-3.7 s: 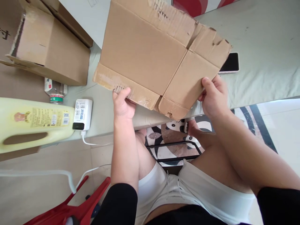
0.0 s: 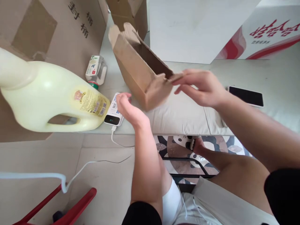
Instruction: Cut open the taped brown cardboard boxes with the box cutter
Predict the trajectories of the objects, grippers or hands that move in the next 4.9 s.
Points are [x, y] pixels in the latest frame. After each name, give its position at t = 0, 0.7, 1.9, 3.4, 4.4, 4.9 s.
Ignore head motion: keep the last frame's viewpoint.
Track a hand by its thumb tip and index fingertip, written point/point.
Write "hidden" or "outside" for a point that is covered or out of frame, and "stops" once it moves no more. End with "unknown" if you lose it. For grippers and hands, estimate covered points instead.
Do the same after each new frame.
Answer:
small taped brown cardboard box: [141, 70] [183, 98] [185, 100] [179, 105] [187, 57] [206, 81]
left hand: [123, 95]/[129, 99] [175, 85]/[182, 70] [178, 90]/[176, 84] [177, 91]/[183, 84] unknown
right hand: [181, 88]/[174, 93] [257, 117]/[259, 109] [239, 119]/[252, 107] [236, 127]/[227, 115] [236, 137]/[233, 109] [237, 126]/[235, 104]

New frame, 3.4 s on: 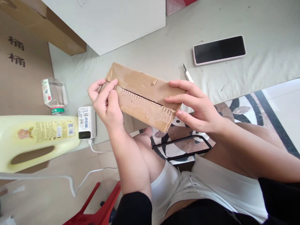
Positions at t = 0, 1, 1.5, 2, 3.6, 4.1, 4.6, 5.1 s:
small taped brown cardboard box: [143, 97] [103, 44] [164, 55] [148, 74] [147, 78] [148, 79] [149, 79] [145, 80]
white box cutter: [189, 76] [189, 76] [189, 76] [189, 76] [207, 106] [198, 116] [220, 115] [242, 72]
right hand: [176, 115]/[165, 103] [173, 129]/[160, 97] [178, 112]/[170, 86] [178, 116]/[166, 103] [190, 114]/[195, 108] [191, 118]/[190, 119] [203, 110]/[198, 116] [229, 70]/[217, 64]

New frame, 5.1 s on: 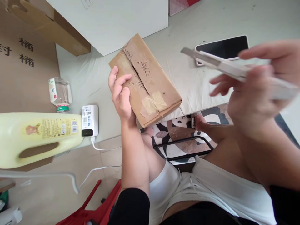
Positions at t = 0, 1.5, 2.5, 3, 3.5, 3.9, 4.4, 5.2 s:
small taped brown cardboard box: [145, 80] [159, 65] [164, 64] [173, 66] [154, 82] [150, 80] [142, 68] outside
white box cutter: [239, 73] hidden hidden hidden hidden hidden hidden [183, 90]
right hand: [228, 71]/[217, 65] [180, 106]/[178, 89] [201, 74]/[199, 74] [221, 66]/[222, 75] [211, 73]/[205, 80] [201, 77]/[205, 58] [190, 85]/[191, 88] outside

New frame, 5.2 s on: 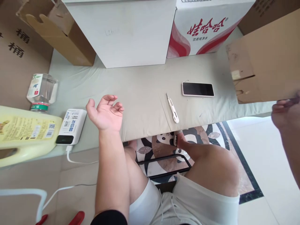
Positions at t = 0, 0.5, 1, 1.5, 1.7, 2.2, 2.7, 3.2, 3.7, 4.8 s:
brown cardboard box with torn flaps: [61, 34] [61, 34] [61, 34] [61, 34] [61, 34] [72, 53] [103, 90] [141, 110] [155, 107] [154, 111]
left hand: [87, 97]/[109, 100] [94, 92]/[114, 99] [77, 97]/[105, 105] [61, 113]/[85, 114] [58, 113]/[83, 113] [48, 117]/[71, 117] [51, 128]/[62, 124] [74, 107]/[92, 102] [120, 95]/[123, 102] [122, 100]/[124, 92]
right hand: [283, 93]/outside [260, 37]/[244, 36] [192, 75]/[189, 77] [110, 76]/[110, 76] [75, 66]/[73, 62] [55, 51]/[63, 50] [120, 102]/[117, 90] [175, 126]/[175, 125] unknown

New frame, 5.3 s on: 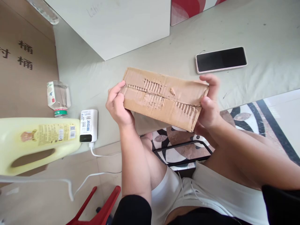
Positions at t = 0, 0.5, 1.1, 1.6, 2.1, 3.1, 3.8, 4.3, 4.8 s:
brown cardboard box with torn flaps: [162, 100] [163, 102] [164, 102] [151, 92] [142, 48] [160, 75] [142, 85] [142, 84] [153, 84]
white box cutter: [188, 95] [188, 95] [188, 95] [188, 95] [188, 95] [188, 95] [188, 95] [185, 89] hidden

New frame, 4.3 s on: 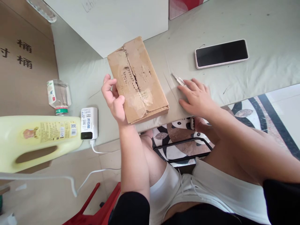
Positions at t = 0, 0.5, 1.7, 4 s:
brown cardboard box with torn flaps: [138, 80] [148, 79] [152, 77] [136, 74]
white box cutter: [184, 85] hidden [210, 94] [192, 95]
left hand: [122, 99]/[115, 85] [134, 98]/[138, 88] [146, 104]/[149, 94] [115, 102]/[113, 81]

